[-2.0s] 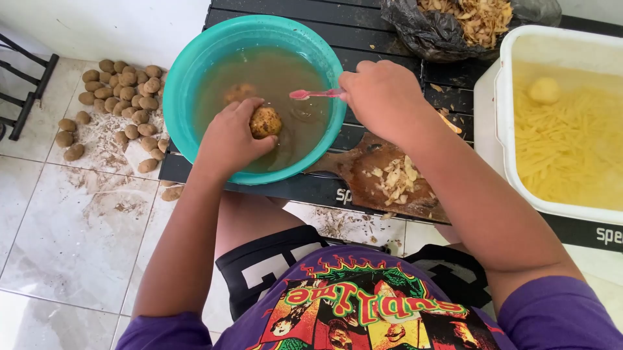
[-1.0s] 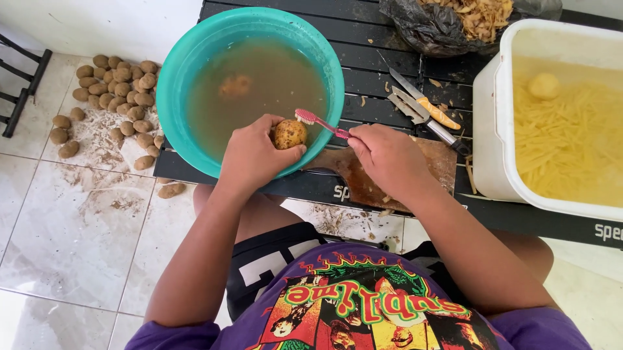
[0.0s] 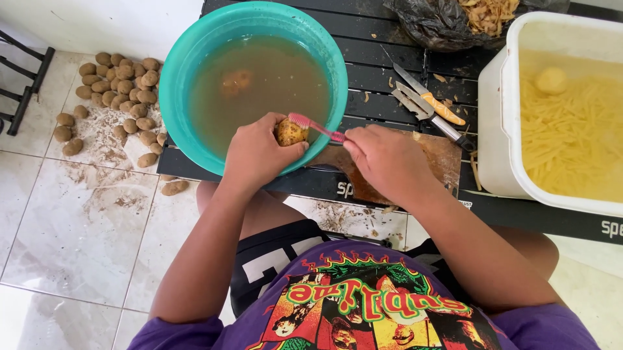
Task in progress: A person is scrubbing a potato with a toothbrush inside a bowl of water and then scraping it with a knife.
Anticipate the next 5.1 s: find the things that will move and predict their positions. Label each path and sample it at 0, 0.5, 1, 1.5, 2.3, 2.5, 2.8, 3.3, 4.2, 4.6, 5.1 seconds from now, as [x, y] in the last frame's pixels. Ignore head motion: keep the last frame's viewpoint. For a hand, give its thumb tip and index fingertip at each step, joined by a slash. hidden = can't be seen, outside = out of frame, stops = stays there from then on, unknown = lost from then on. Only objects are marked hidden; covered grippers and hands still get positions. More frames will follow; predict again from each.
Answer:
pink toothbrush: [334, 136] [330, 139] [330, 137] [334, 131] [325, 88] [325, 126] [327, 132] [332, 128] [334, 130] [322, 152] [336, 133]
left hand: [310, 147]/[287, 122] [307, 148]/[286, 122] [304, 145]/[284, 116] [301, 145]/[282, 116] [299, 147]/[278, 115] [300, 147]/[277, 112] [298, 148]/[279, 108] [298, 150]/[282, 108] [298, 150]/[288, 109] stops
right hand: [346, 144]/[346, 140] [342, 146]/[343, 143] [342, 145]/[341, 143] [344, 138]/[346, 138] [346, 93]/[347, 97] [346, 131]/[339, 130] [344, 143]/[341, 139] [349, 141]/[343, 137] [349, 144]/[345, 136] [342, 164]/[329, 156] [352, 147]/[350, 138]

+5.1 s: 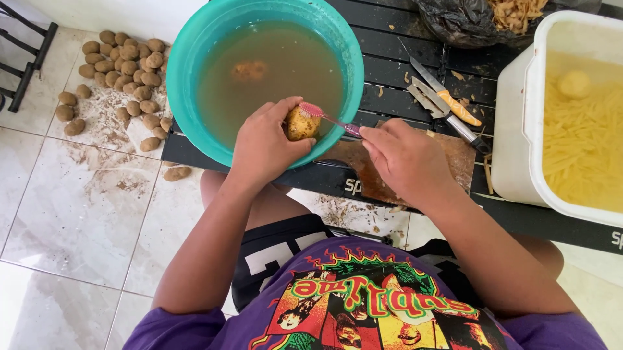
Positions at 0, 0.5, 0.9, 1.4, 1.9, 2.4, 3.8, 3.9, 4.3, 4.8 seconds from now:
pink toothbrush: [349, 128] [340, 143] [346, 125] [341, 137] [346, 132] [350, 97] [346, 137] [353, 129] [342, 142] [344, 141]
left hand: [312, 141]/[300, 100] [308, 142]/[297, 100] [306, 143]/[291, 103] [309, 140]/[291, 102] [300, 137]/[294, 99] [301, 140]/[297, 115] [317, 136]/[297, 111] stops
right hand: [365, 144]/[364, 134] [357, 158]/[353, 150] [359, 142]/[358, 133] [359, 155]/[351, 144] [361, 147]/[360, 142] [368, 104]/[374, 115] [360, 145]/[354, 138] [364, 137]/[361, 130] [355, 148]/[351, 142] [360, 148]/[354, 142]

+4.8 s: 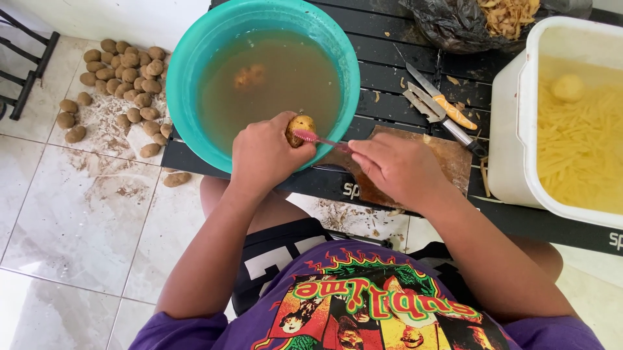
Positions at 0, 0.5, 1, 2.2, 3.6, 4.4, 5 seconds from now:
yellow-brown potato: [301, 130] [300, 131] [299, 131] [304, 124] [302, 130] [294, 127] [293, 115]
pink toothbrush: [341, 146] [343, 139] [346, 136] [364, 131] [335, 150] [332, 99] [357, 110]
left hand: [314, 143]/[296, 121] [315, 142]/[295, 118] [316, 143]/[296, 119] [308, 138]/[302, 113] [307, 150]/[289, 92] [291, 126]/[293, 112] [296, 139]/[287, 98]
right hand: [356, 153]/[350, 147] [355, 146]/[353, 140] [359, 144]/[356, 139] [376, 139]/[369, 128] [345, 160]/[343, 151] [375, 104]/[360, 108] [372, 123]/[368, 113]

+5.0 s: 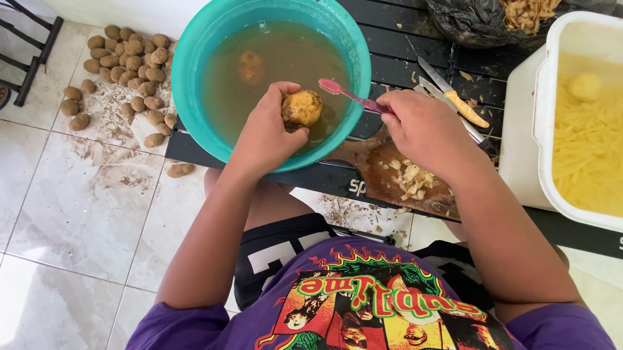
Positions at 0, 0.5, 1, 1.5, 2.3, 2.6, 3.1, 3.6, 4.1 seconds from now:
pink toothbrush: [368, 104] [350, 128] [338, 136] [350, 118] [342, 83] [346, 117] [339, 130] [335, 126] [343, 124]
left hand: [304, 133]/[296, 90] [321, 136]/[299, 104] [320, 137]/[298, 109] [321, 135]/[296, 112] [303, 137]/[290, 112] [309, 135]/[293, 97] [312, 135]/[295, 97] stops
right hand: [383, 118]/[379, 107] [358, 136]/[359, 130] [350, 143]/[351, 136] [362, 126]/[364, 122] [380, 87]/[369, 88] [360, 121]/[354, 116] [348, 140]/[348, 130] [346, 138]/[344, 130] [352, 134]/[350, 128]

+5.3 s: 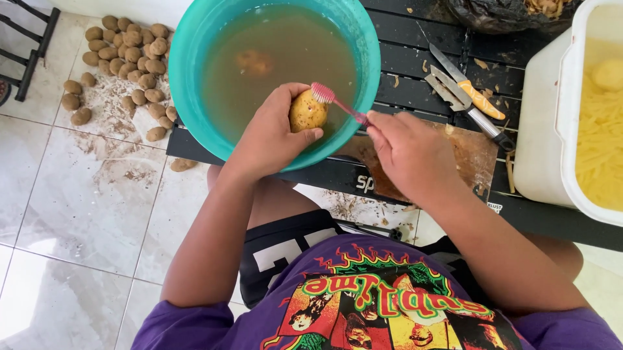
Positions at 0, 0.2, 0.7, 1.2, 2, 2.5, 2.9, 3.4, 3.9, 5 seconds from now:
yellow-brown potato: [308, 111] [306, 110] [302, 111] [302, 108] [302, 102] [300, 106] [295, 112] [300, 101] [299, 102] [302, 118]
pink toothbrush: [359, 117] [353, 130] [371, 117] [406, 121] [420, 129] [418, 134] [413, 136] [415, 135] [411, 135] [379, 67]
left hand: [322, 136]/[308, 91] [319, 136]/[305, 90] [305, 134]/[306, 84] [296, 98]/[288, 103] [301, 108]/[311, 88] [309, 99]/[307, 95] [304, 90]/[295, 103] [308, 118]/[303, 86] [306, 78]/[307, 91] [311, 138]/[305, 99]
right hand: [370, 130]/[368, 122] [365, 142]/[363, 133] [382, 131]/[381, 118] [418, 131]/[416, 119] [433, 138]/[426, 128] [430, 140]/[424, 128] [426, 145]/[419, 131] [430, 143]/[422, 131] [424, 144]/[418, 129] [396, 61]/[394, 66]

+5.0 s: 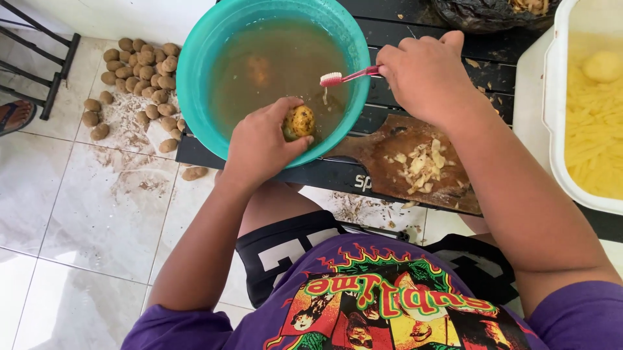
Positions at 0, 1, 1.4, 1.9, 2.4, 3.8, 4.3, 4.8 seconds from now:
yellow-brown potato: [299, 122] [294, 122] [292, 122] [293, 122] [290, 120] [288, 113] stops
pink toothbrush: [370, 71] [331, 97] [334, 83] [330, 88] [332, 85] [338, 120] [324, 117] [320, 127]
left hand: [308, 139]/[300, 103] [307, 138]/[293, 109] [307, 139]/[293, 110] [305, 139]/[292, 109] [296, 131]/[298, 110] [306, 126]/[284, 104] [301, 125]/[280, 103] [305, 125]/[285, 100]
right hand: [386, 64]/[385, 69] [326, 90]/[374, 87] [329, 77]/[376, 80] [323, 81]/[373, 80] [329, 79]/[372, 82] [348, 127]/[328, 112] [340, 135]/[319, 108] [342, 143]/[318, 119]

